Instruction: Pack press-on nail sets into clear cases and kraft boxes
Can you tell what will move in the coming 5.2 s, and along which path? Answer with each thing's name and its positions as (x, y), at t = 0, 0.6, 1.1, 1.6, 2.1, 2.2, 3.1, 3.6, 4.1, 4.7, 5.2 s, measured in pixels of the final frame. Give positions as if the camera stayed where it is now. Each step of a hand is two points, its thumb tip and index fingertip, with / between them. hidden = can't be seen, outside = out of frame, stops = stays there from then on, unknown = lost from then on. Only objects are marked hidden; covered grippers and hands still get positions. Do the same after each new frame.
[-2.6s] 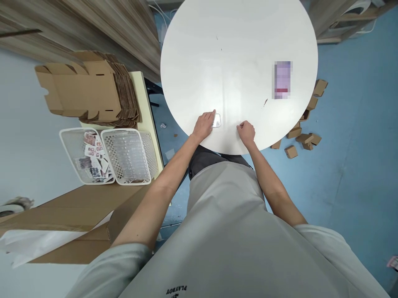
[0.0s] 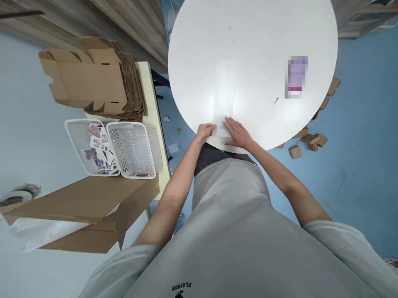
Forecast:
white foam wrapping sheet: (224, 101) (224, 98) (222, 93) (221, 93) (223, 94) (223, 96) (222, 98) (223, 99) (224, 120) (223, 117) (218, 112)
left hand: (218, 124)/(215, 128) (223, 121)/(225, 119) (221, 121)/(219, 119) (217, 110)/(214, 109) (219, 122)/(223, 105) (219, 123)/(222, 108) (218, 107)/(216, 104) (222, 116)/(224, 98) (221, 136)/(224, 123) (217, 120)/(212, 113) (214, 119)/(211, 114)
right hand: (224, 139)/(223, 122) (233, 132)/(223, 119) (225, 116)/(227, 118) (224, 108)/(225, 102) (225, 119)/(222, 108) (225, 121)/(223, 110) (224, 100)/(229, 95) (224, 113)/(221, 99) (227, 134)/(224, 124) (230, 113)/(226, 111) (223, 115)/(223, 119)

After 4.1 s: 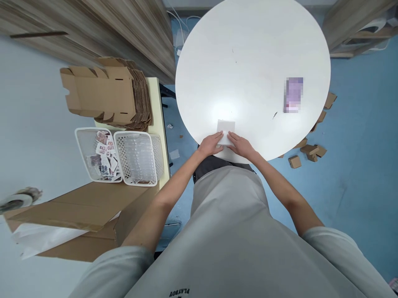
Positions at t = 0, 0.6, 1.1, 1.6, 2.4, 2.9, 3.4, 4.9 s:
white foam wrapping sheet: (226, 132) (225, 129) (220, 124) (189, 102) stops
kraft mailer box: (99, 93) (99, 93) (99, 93) (99, 93) (91, 94) (97, 96) (66, 89) (241, 112)
left hand: (222, 146)/(226, 134) (219, 131)/(214, 124) (216, 130)/(214, 125) (188, 112)/(188, 107) (137, 102)/(128, 94) (130, 106)/(134, 105) (94, 99)/(99, 97) (218, 136)/(226, 129)
right hand: (228, 145)/(225, 135) (231, 125)/(228, 123) (224, 127)/(224, 130) (196, 105)/(195, 109) (182, 106)/(188, 113) (174, 113)/(181, 120) (171, 112)/(175, 118) (248, 114)/(253, 107)

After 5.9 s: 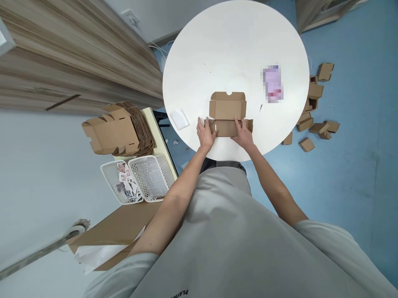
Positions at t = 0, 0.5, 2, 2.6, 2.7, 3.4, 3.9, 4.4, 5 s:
white foam wrapping sheet: (180, 118) (180, 118) (180, 118) (184, 112) (185, 112) (226, 135) stops
left hand: (215, 130)/(208, 119) (216, 132)/(216, 131) (214, 132)/(212, 132) (188, 118)/(179, 113) (187, 119)/(183, 114) (222, 136)/(220, 132) (218, 131)/(221, 135) (215, 131)/(220, 131) (216, 116)/(217, 112)
right hand: (231, 135)/(235, 117) (231, 138)/(234, 118) (239, 131)/(240, 133) (247, 143)/(246, 147) (244, 144)/(243, 147) (226, 135)/(228, 130) (230, 131)/(230, 126) unknown

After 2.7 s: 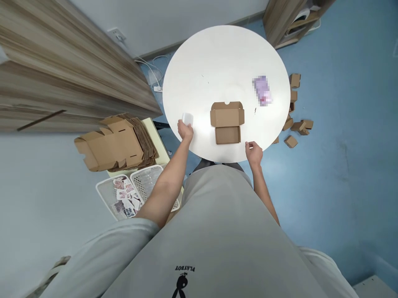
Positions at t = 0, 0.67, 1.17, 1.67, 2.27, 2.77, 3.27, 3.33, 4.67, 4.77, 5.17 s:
white foam wrapping sheet: (187, 119) (229, 136) (227, 133) (225, 134) (226, 135) (227, 139) hidden hidden hidden hidden hidden
kraft mailer box: (227, 123) (227, 123) (227, 123) (228, 122) (229, 122) (227, 137) (229, 146) (228, 148) (228, 139) stops
left hand: (189, 126)/(185, 122) (225, 138)/(222, 135) (219, 135)/(223, 137) (218, 134)/(221, 134) (218, 121)/(217, 117) (217, 137)/(217, 128) (216, 156)/(219, 140) (217, 156)/(219, 141) (216, 139)/(217, 133) stops
right hand: (247, 142)/(246, 145) (229, 136)/(230, 132) (231, 133)/(230, 129) unknown

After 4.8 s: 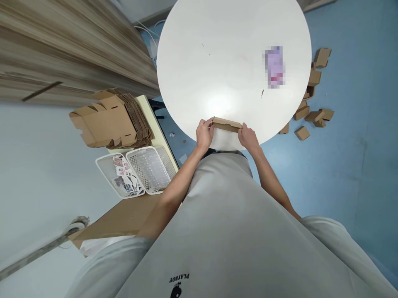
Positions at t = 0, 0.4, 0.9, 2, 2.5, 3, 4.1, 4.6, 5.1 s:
kraft mailer box: (226, 125) (226, 124) (227, 125) (224, 122) (228, 131) (262, 140) (333, 111) (333, 111) hidden
left hand: (213, 124)/(214, 117) (212, 122)/(214, 116) (216, 123)/(214, 118) (215, 128)/(213, 126) (222, 154)/(217, 147) (256, 165)/(253, 160) (353, 131)/(353, 124) (330, 124)/(326, 124) (288, 113)/(292, 115)
right hand: (238, 127)/(239, 128) (238, 127)/(236, 129) (235, 128)/(238, 126) (241, 129)/(238, 126) (249, 151)/(252, 146) (287, 169)/(287, 165) (382, 134)/(380, 129) (358, 122)/(353, 116) (322, 96)/(320, 88)

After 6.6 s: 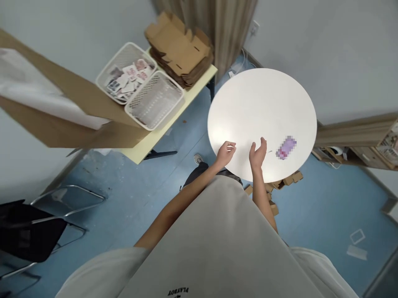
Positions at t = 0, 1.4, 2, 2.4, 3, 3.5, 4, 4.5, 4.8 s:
empty clear plastic case: hidden hidden hidden (175, 96) (157, 99) (159, 101) (154, 104) (163, 108) (166, 105)
left hand: (234, 148)/(233, 148) (162, 102)/(162, 101) (170, 109)/(170, 107) (168, 118)/(167, 114) (156, 106)/(159, 105) (162, 108)/(159, 111) (148, 107)/(150, 104) (163, 116)/(162, 99) (169, 114)/(158, 97)
right hand: (255, 142)/(261, 136) (179, 91)/(181, 97) (177, 91)/(180, 96) (177, 92)/(177, 90) (155, 94)/(168, 96) (155, 108)/(163, 97) (152, 112)/(158, 96) (167, 123)/(165, 107) (168, 119)/(168, 97)

